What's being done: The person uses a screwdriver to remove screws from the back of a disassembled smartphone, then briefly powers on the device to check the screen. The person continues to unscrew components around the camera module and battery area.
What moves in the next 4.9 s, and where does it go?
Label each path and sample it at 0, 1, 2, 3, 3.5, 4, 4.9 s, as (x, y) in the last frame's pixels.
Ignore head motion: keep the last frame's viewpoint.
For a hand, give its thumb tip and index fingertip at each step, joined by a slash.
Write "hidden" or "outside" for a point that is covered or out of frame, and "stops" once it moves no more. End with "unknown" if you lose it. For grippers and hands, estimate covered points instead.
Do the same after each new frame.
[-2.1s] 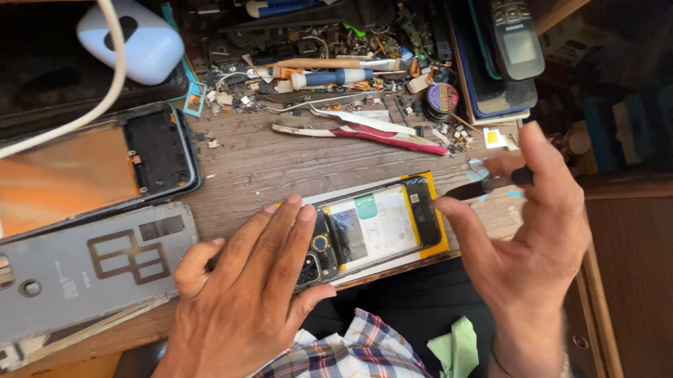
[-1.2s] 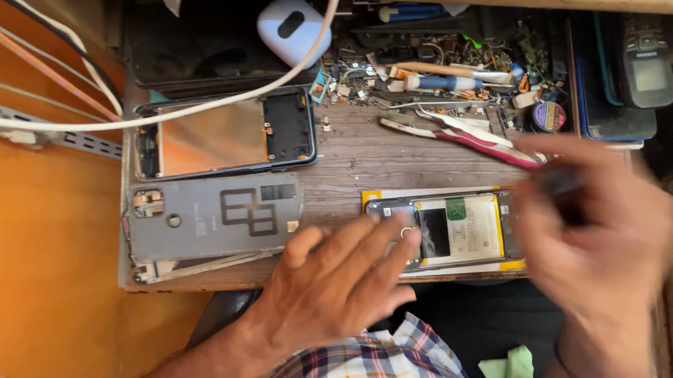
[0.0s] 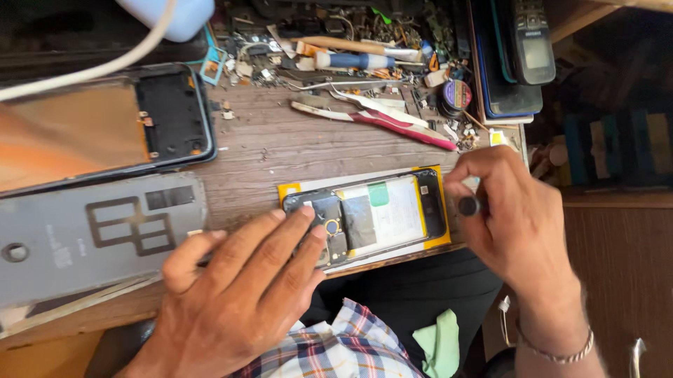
black precision screwdriver: (467, 205) (478, 246) (561, 217) (535, 210) (539, 207) (536, 216) (541, 212)
left hand: (315, 265)/(318, 228) (336, 268)/(309, 201) (339, 273)/(309, 205) stops
right hand: (465, 188)/(465, 177) (474, 218)/(465, 203) (528, 210)/(634, 197) (486, 205)/(597, 160) (515, 198)/(612, 162) (507, 206)/(607, 171) (504, 200)/(603, 164)

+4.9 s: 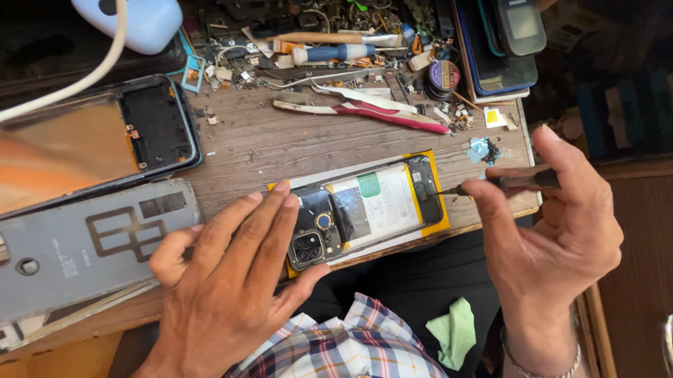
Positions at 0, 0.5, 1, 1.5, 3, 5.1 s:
black precision screwdriver: (503, 184) (509, 176) (271, 156) (338, 142) (515, 227) hidden
left hand: (319, 266)/(286, 201) (324, 267)/(287, 203) (315, 277)/(281, 210) (308, 273)/(275, 209) (313, 270)/(282, 202) unknown
right hand: (470, 176)/(553, 129) (460, 175)/(464, 159) (274, 163)/(253, 151) (312, 147)/(312, 131) (469, 213)/(483, 170) (408, 368)/(411, 341)

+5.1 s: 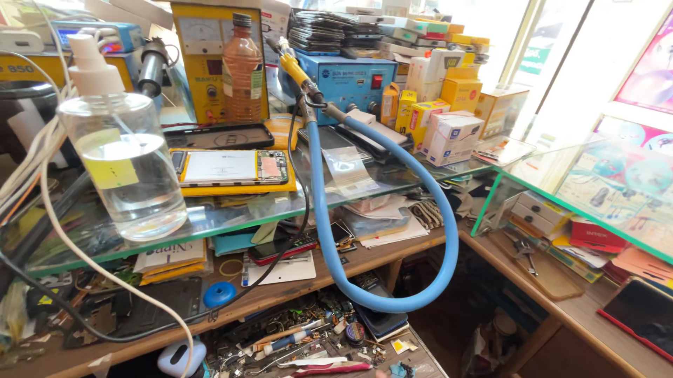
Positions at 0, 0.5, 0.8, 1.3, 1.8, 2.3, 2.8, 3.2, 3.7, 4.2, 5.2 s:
black precision screwdriver: hidden hidden (423, 323) (447, 235) (478, 266) (375, 236) (293, 212) (432, 192) (465, 253) (466, 247) (457, 278)
right hand: (400, 372)/(404, 348) (391, 367)/(394, 353) (398, 322)/(402, 299) (418, 232)/(442, 178) (469, 275)/(501, 222) (382, 237)/(380, 203) (287, 223)/(285, 205) (407, 200)/(415, 194) (444, 255)/(454, 247) (443, 254)/(449, 247) (465, 277)/(441, 252)

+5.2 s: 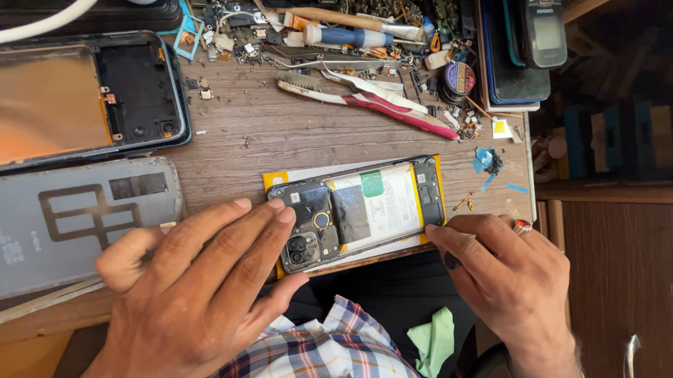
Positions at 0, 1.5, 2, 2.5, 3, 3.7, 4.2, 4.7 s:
black precision screwdriver: (451, 257) (473, 230) (472, 230) (477, 234) (486, 233) (543, 234) (535, 236) (520, 255)
right hand: (458, 257)/(437, 228) (438, 232)/(448, 223) (433, 235)/(438, 222) (433, 235)/(437, 221) (460, 239)/(468, 198) (530, 235)/(625, 209) (521, 239)/(621, 213) (506, 253)/(573, 209)

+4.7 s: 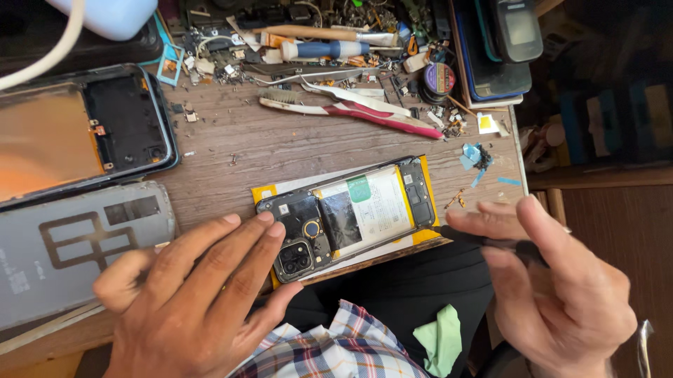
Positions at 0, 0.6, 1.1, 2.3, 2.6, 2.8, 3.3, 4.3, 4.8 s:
black precision screwdriver: (496, 243) (470, 231) (472, 228) (495, 225) (507, 222) (454, 239) (432, 259) (430, 314) (439, 253)
left hand: (294, 285)/(270, 229) (288, 287)/(269, 238) (288, 290)/(270, 250) (292, 292)/(275, 249) (290, 292)/(275, 248) stops
right hand: (484, 242)/(538, 192) (467, 237)/(500, 182) (458, 235)/(495, 183) (449, 227)/(518, 165) (476, 215)/(484, 184) (425, 233)/(429, 215) (432, 231)/(428, 219) (416, 292)/(423, 291) (413, 237)/(421, 227)

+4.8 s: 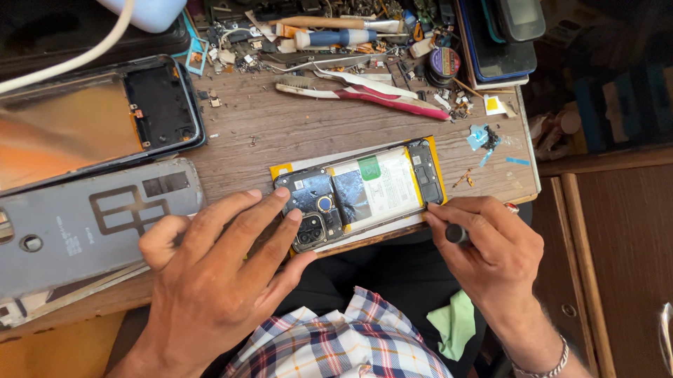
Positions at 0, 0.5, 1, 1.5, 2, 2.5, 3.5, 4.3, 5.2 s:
black precision screwdriver: (454, 232) (431, 234) (410, 306) (410, 230) (256, 150) (275, 150) (448, 171) (443, 178) (507, 142)
left hand: (309, 258)/(293, 217) (310, 259)/(297, 217) (307, 259)/(291, 218) (303, 260)/(285, 220) (298, 266)/(277, 227) (298, 265)/(279, 221) (293, 255)/(278, 217) (292, 253)/(279, 214) (297, 256)/(281, 218)
right hand: (429, 218)/(437, 207) (428, 235)/(437, 211) (400, 291)/(405, 283) (363, 219)/(368, 206) (274, 146)/(240, 145) (269, 133)/(266, 123) (416, 169)/(414, 156) (442, 173)/(416, 156) (508, 145)/(604, 121)

